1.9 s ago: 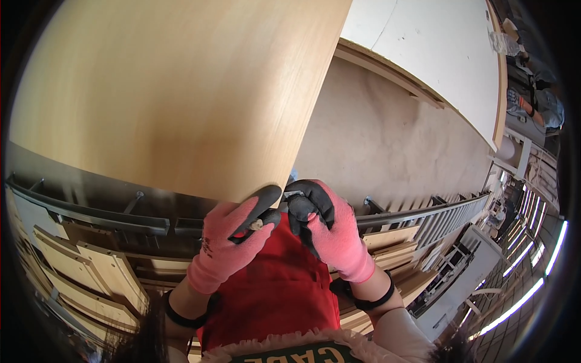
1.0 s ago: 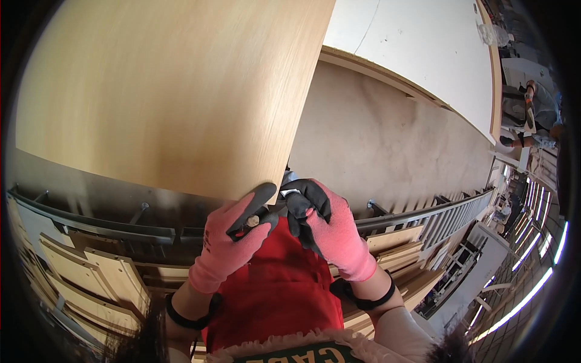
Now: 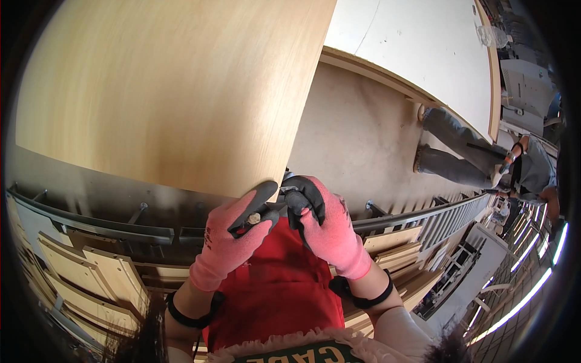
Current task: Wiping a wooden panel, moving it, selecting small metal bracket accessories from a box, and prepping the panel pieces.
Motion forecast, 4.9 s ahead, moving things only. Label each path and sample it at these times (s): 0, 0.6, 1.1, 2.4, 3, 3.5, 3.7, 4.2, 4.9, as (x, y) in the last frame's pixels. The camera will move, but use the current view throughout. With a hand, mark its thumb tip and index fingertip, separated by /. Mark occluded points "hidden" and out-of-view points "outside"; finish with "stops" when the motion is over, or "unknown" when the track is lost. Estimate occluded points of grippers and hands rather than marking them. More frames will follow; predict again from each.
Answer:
beige wax filler stick in a dark wrapper: (254, 219) (258, 215) (256, 210) (36, 253) hidden (52, 90) (52, 96) (40, 85) hidden
small metal scraper blade: (289, 190) (292, 185) (286, 182) (311, 151) (165, 66) (111, 75) (101, 58) (72, 24) hidden
left hand: (265, 223)/(260, 191) (268, 219)/(267, 185) (265, 212)/(266, 179) unknown
right hand: (296, 209)/(290, 181) (299, 210)/(294, 179) (299, 200)/(291, 174) (332, 166)/(298, 147) (175, 90)/(159, 69) (105, 95)/(109, 79) (99, 73)/(99, 59) (67, 32)/(71, 28) unknown

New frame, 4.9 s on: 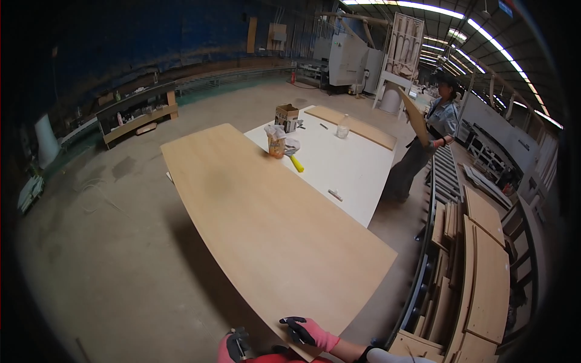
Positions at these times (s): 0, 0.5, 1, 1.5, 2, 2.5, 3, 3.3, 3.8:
beige wax filler stick in a dark wrapper: (241, 346) (140, 308) (109, 247) (119, 183) (109, 148) (121, 124) (153, 107) (168, 103) (184, 102)
small metal scraper blade: (286, 320) (177, 314) (140, 255) hidden hidden hidden hidden hidden hidden
left hand: (234, 331)/(242, 327) (128, 299)/(131, 283) (110, 248)/(109, 235) (121, 184)/(123, 177) (109, 150)/(109, 144) (122, 125)/(124, 121) (153, 102)/(156, 105) (169, 99)/(174, 101) (185, 100)/(189, 103)
right hand: (290, 322)/(282, 322) (171, 320)/(170, 307) (136, 266)/(134, 251) (128, 190)/(129, 184) (106, 153)/(110, 153) (122, 128)/(125, 127) (155, 110)/(158, 114) (168, 103)/(172, 109) (180, 104)/(185, 105)

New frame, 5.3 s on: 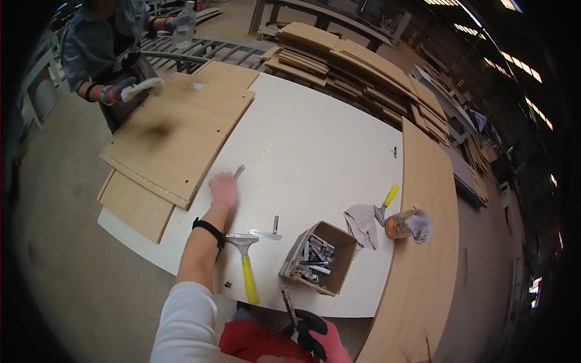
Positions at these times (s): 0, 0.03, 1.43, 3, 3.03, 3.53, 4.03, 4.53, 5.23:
beige wax filler stick in a dark wrapper: (290, 309) (289, 305) (280, 301) (291, 264) (291, 264) hidden hidden hidden hidden
tan wax filler stick in a worn wrapper: (239, 172) (238, 173) (264, 290) (307, 333) (307, 333) outside outside outside outside
left hand: (235, 184)/(230, 181) (234, 184)/(229, 181) (260, 296)/(269, 281) (298, 338)/(301, 326) (301, 341)/(304, 329) outside outside outside outside
right hand: (304, 329)/(303, 316) (303, 329)/(303, 314) (289, 333)/(290, 306) (302, 350)/(295, 340) (303, 356)/(295, 346) outside outside outside outside

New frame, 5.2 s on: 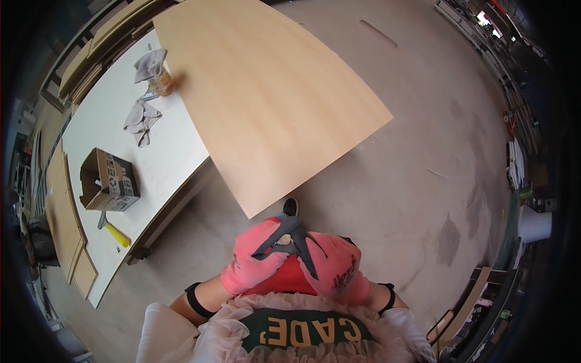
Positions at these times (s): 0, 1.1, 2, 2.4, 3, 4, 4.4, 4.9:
small metal scraper blade: hidden (393, 142) (386, 124) stops
tan wax filler stick in a worn wrapper: (284, 240) (336, 135) (333, 131) stops
left hand: (292, 250)/(291, 224) (340, 136)/(342, 134) (339, 131)/(333, 129) stops
right hand: (303, 256)/(304, 238) (399, 142)/(390, 142) (391, 124)/(385, 128) (392, 129)/(384, 128) stops

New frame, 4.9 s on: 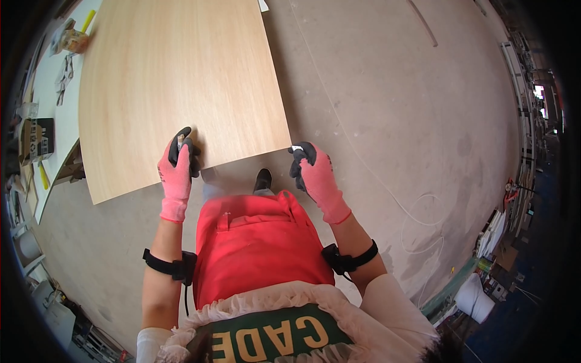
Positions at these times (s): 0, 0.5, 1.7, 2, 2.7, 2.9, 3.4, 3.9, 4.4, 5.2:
small metal scraper blade: (297, 148) (244, 189) hidden hidden hidden (296, 167) (296, 148) stops
tan wax filler stick in a worn wrapper: (181, 141) (226, 190) (226, 224) (228, 227) (227, 195) (215, 143) (219, 143) (219, 143) (209, 103) (210, 105)
left hand: (186, 143)/(189, 131) (229, 202)/(226, 173) (233, 240)/(226, 206) (236, 242)/(228, 209) (227, 203)/(228, 177) (216, 150)/(222, 135) (218, 143)/(226, 134) (219, 144)/(228, 133) (210, 75)/(222, 84) (208, 69)/(219, 78)
right hand: (303, 158)/(294, 149) (276, 207)/(270, 186) (268, 243)/(254, 226) (266, 243)/(251, 226) (292, 216)/(288, 197) (310, 178)/(301, 170) (304, 160)/(297, 152) (305, 157)/(298, 149) (302, 158)/(296, 151) (297, 161)/(293, 152)

